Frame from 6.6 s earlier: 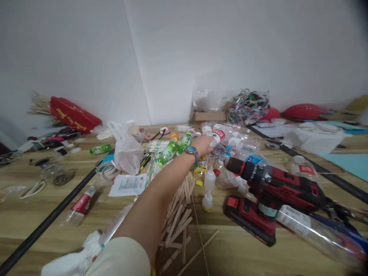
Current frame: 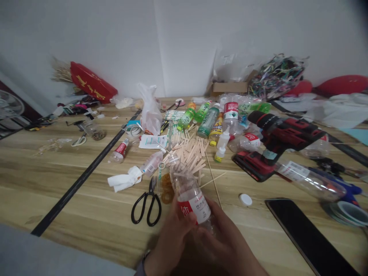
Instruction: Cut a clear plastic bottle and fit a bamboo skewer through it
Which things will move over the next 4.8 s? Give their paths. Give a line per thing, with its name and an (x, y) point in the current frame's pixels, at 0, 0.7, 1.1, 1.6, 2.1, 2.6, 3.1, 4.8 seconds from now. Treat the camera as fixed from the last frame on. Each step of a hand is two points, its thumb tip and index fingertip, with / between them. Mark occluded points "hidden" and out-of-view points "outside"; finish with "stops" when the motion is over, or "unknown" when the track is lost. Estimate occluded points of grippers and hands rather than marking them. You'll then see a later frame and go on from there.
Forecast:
clear water bottle with red and white label: (190, 199) (184, 194) (211, 157) (232, 143) (229, 143) (236, 141) (234, 144) (231, 150)
white bottle cap: (246, 199) (245, 199) (243, 198) (247, 202) (236, 208) (225, 214) (240, 205) (246, 222)
bamboo skewer: (213, 180) (213, 180) (213, 180) (236, 183) (212, 195) hidden hidden (206, 185)
black smartphone: (308, 238) (308, 238) (308, 238) (308, 238) (308, 238) (308, 238) (308, 238) (314, 205)
left hand: (195, 212)/(195, 193) (197, 202)/(179, 180) (224, 169)/(207, 153) (241, 158)/(225, 139) (241, 158)/(222, 138) (244, 157)/(227, 138) (239, 163)/(223, 141) (231, 216)/(232, 222)
right hand: (196, 225)/(193, 195) (239, 206)/(236, 194) (242, 200)/(236, 191) (244, 206)/(235, 195) (223, 213)/(209, 200) (223, 221)/(211, 203) (235, 209)/(227, 196) (312, 221)/(336, 215)

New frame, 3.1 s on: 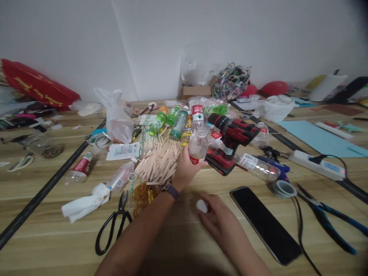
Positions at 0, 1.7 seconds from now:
white bottle cap: (202, 206) (204, 225)
black smartphone: (265, 224) (261, 188)
left hand: (205, 162)/(190, 143) (198, 218)/(201, 222)
right hand: (202, 208)/(196, 196) (263, 201)/(277, 192)

